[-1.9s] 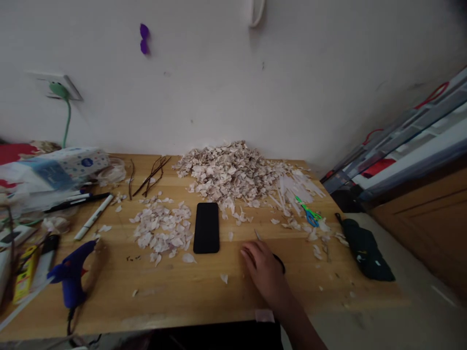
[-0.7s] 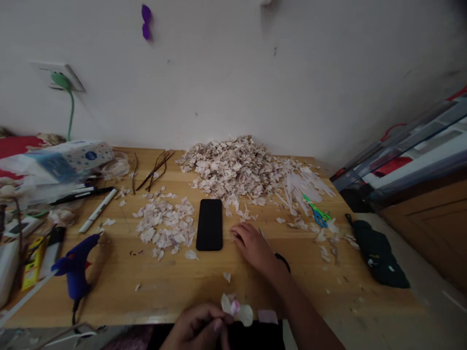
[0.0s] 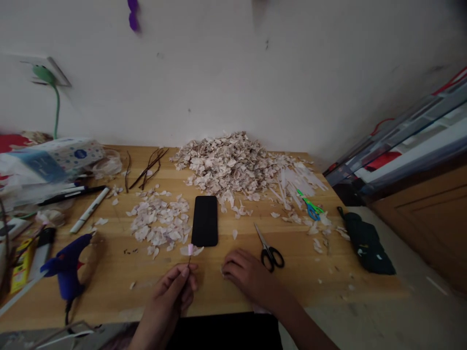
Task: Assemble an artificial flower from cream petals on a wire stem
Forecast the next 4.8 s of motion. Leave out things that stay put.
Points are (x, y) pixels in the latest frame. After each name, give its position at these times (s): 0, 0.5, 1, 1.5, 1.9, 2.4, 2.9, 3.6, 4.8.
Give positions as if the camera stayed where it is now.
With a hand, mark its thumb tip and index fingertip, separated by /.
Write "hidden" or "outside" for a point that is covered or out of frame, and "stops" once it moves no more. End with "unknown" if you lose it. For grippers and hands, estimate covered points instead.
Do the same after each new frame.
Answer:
cream flower with pink center on wire stem: (190, 251) (196, 253) (206, 261) (213, 268) (213, 267) (213, 269) (215, 270) (218, 274) (201, 262)
left hand: (193, 267)/(198, 270) (199, 268)/(202, 275) (205, 278)/(207, 292) (211, 286)/(212, 293) (210, 285)/(212, 299) (211, 284)/(211, 297) (214, 286)/(213, 297) (216, 291)/(216, 294) (197, 281)/(203, 292)
right hand: (225, 275)/(221, 276) (229, 272)/(229, 271) (225, 278)/(229, 275) (224, 277)/(217, 270) (223, 274)/(217, 267) (220, 278)/(213, 268) (223, 281)/(217, 268) (224, 282)/(219, 270) (241, 241)/(233, 238)

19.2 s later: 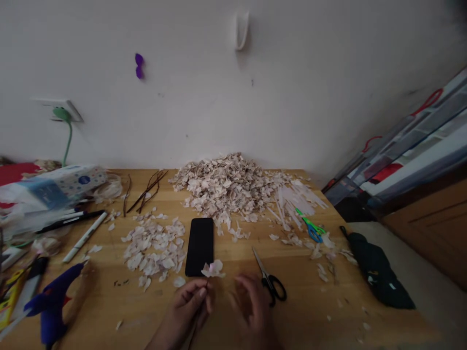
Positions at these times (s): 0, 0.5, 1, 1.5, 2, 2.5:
right hand: (234, 292)/(234, 280) (224, 275)/(224, 267) (229, 271)/(225, 271) (231, 273)/(228, 274) (227, 277)/(230, 267) (229, 271)/(227, 271)

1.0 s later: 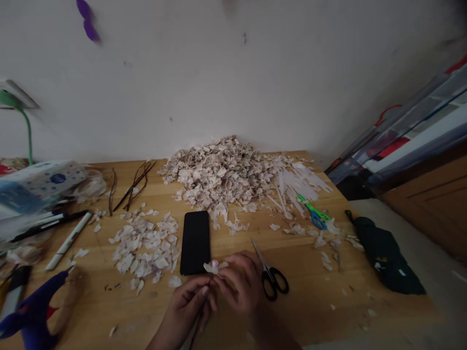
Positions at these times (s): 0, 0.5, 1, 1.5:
right hand: (226, 273)/(221, 274) (227, 275)/(224, 278) (222, 283)/(225, 271) (225, 275)/(223, 274)

